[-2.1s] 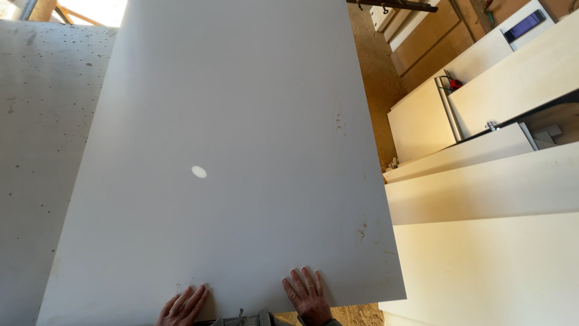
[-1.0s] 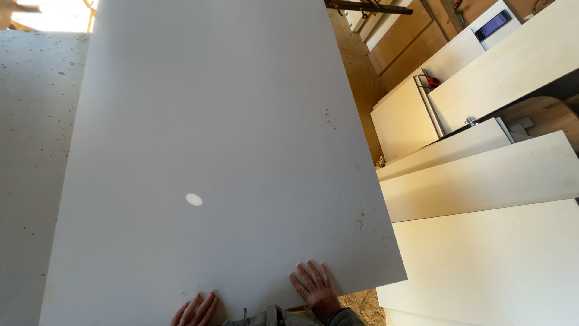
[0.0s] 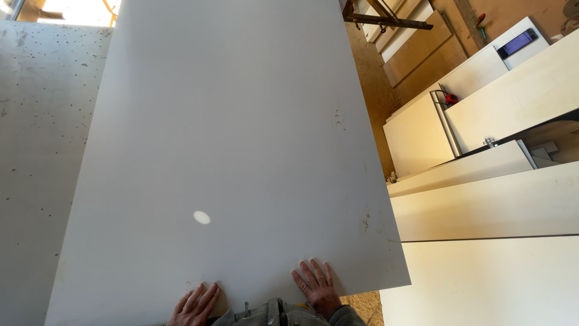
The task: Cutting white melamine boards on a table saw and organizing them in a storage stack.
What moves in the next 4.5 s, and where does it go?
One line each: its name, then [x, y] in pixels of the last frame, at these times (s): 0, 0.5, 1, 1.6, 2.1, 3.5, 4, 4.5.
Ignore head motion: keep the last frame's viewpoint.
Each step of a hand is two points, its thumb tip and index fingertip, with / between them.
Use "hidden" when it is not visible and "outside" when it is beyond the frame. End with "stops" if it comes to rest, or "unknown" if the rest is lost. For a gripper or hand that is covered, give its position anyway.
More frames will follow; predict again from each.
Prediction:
white melamine board: [233, 140] [234, 137] [239, 138] [244, 120] [235, 107] [229, 72] [233, 52] [231, 36]
sliding saw table with black rail: [41, 163] [46, 161] [34, 174] [23, 151] outside [43, 65] [57, 41] [88, 17]
left hand: [210, 304]/[219, 290] [213, 304]/[221, 288] [214, 301]/[223, 284] [230, 288]/[223, 256] [224, 260]/[215, 219] [223, 173]/[214, 144] [226, 146]/[216, 126] [228, 120]/[220, 104]
right hand: [305, 285]/[294, 272] [306, 282]/[295, 269] [311, 277]/[298, 264] [308, 255]/[297, 240] [307, 226]/[287, 208] [298, 154]/[275, 133] [297, 132]/[277, 109] [295, 111]/[276, 87]

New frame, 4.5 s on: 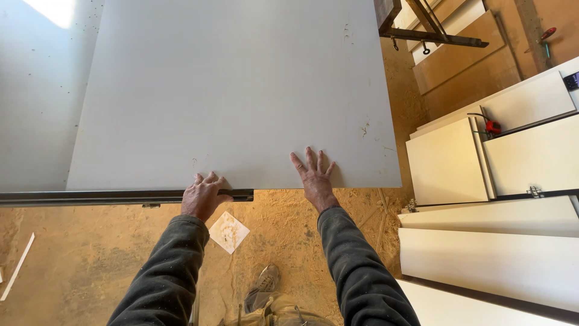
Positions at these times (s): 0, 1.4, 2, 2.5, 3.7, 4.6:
white melamine board: [237, 92] [243, 27] [233, 12] outside outside outside
sliding saw table with black rail: [43, 100] [43, 16] outside outside outside outside
left hand: [232, 202]/[223, 178] [232, 126]/[225, 109] [233, 96]/[228, 83] [233, 72]/[227, 60] [236, 23]/[229, 15] outside
right hand: [314, 182]/[292, 154] [308, 115]/[288, 88] [303, 94]/[286, 64] [303, 75]/[285, 44] [304, 28]/[285, 1] outside

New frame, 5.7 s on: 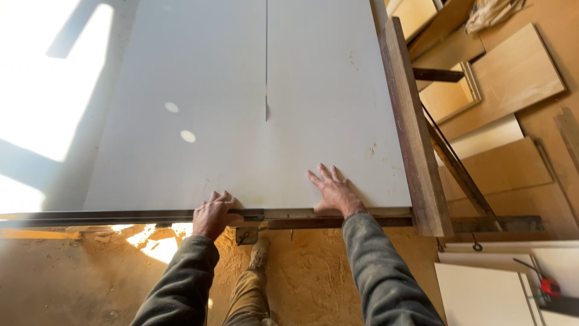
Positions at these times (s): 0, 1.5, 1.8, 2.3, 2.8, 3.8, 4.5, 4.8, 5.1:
white melamine board: [258, 104] [259, 96] [260, 95] [268, 96] [324, 86] [326, 58] [333, 50] [340, 43] [340, 56]
wide white melamine offcut: hidden hidden hidden hidden [190, 103] [196, 89] [171, 73] stops
sliding saw table with black rail: [59, 113] [122, 96] [115, 94] [123, 93] [123, 87] [109, 68] [71, 82] stops
left hand: [240, 221]/[235, 202] [249, 159]/[243, 142] [252, 150]/[247, 135] [253, 139]/[246, 124] [252, 131]/[245, 118] [249, 128]/[245, 121] [276, 91]/[270, 91] [258, 117]/[254, 119] [240, 181]/[237, 189]
right hand: [320, 212]/[309, 172] [318, 154]/[306, 119] [319, 146]/[308, 111] [316, 138]/[307, 102] [314, 131]/[305, 95] [320, 118]/[308, 81] [324, 108]/[315, 74] [321, 94]/[316, 68] [322, 86]/[308, 56]

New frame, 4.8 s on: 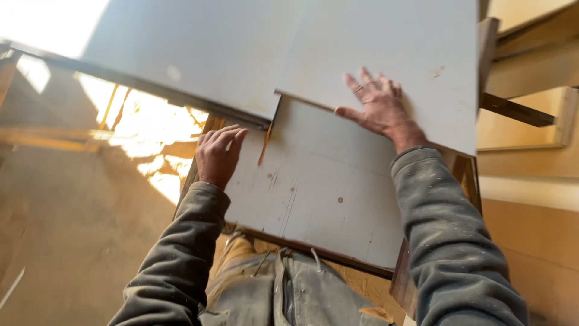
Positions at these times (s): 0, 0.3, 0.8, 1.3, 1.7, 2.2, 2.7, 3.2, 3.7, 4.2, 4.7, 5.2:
white melamine board: [385, 62] [379, 80] [384, 60] [376, 42] [369, 28] [386, 32] [408, 25] [436, 41] [463, 110] [411, 189] [403, 271] outside
left hand: [244, 134]/[239, 134] [208, 194]/[204, 200] [238, 194]/[231, 198] [262, 78]/[251, 76] [295, 20]/[271, 37] [305, 28]/[281, 46] [326, 11]/[301, 30] [361, 52]/[337, 68] [362, 134]/[336, 152] [308, 228]/[286, 232] outside outside
right hand: [336, 121]/[345, 81] [344, 109]/[338, 66] [353, 94]/[336, 60] [355, 87]/[333, 56] [352, 84]/[335, 46] [464, 80]/[478, 96] [511, 65]/[513, 82] [529, 86]/[526, 100] [571, 176]/[560, 188] [489, 271]/[476, 276] outside outside

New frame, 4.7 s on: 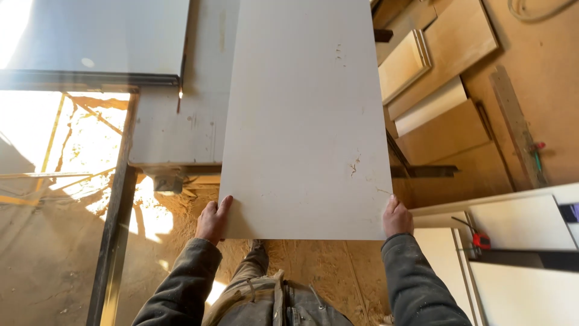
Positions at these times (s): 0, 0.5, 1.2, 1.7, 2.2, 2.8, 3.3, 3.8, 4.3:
white melamine board: [306, 118] [322, 209] [320, 320] outside [311, 318] [310, 224] [306, 155] [310, 124] [308, 122]
left hand: [229, 196]/[224, 214] [243, 306]/[238, 314] outside outside [236, 325]/[241, 324] [247, 204]/[249, 212] [248, 128]/[250, 137] [251, 87]/[253, 95] [245, 75]/[247, 87]
right hand: [393, 198]/[391, 206] [423, 284]/[417, 284] outside outside outside [362, 270]/[384, 259] [353, 186]/[371, 177] [368, 139]/[398, 139] [377, 134]/[388, 155]

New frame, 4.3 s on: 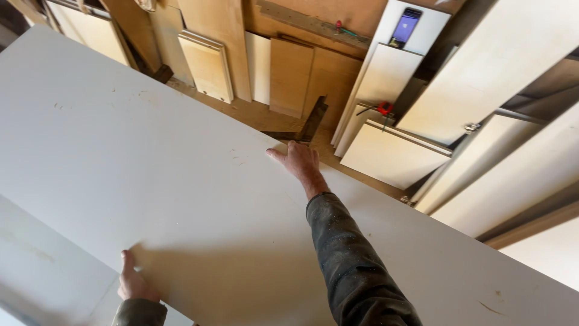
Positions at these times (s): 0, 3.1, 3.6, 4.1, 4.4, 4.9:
white melamine board: [217, 208] outside outside outside outside outside
right hand: [267, 153]/[291, 151] outside outside outside outside outside

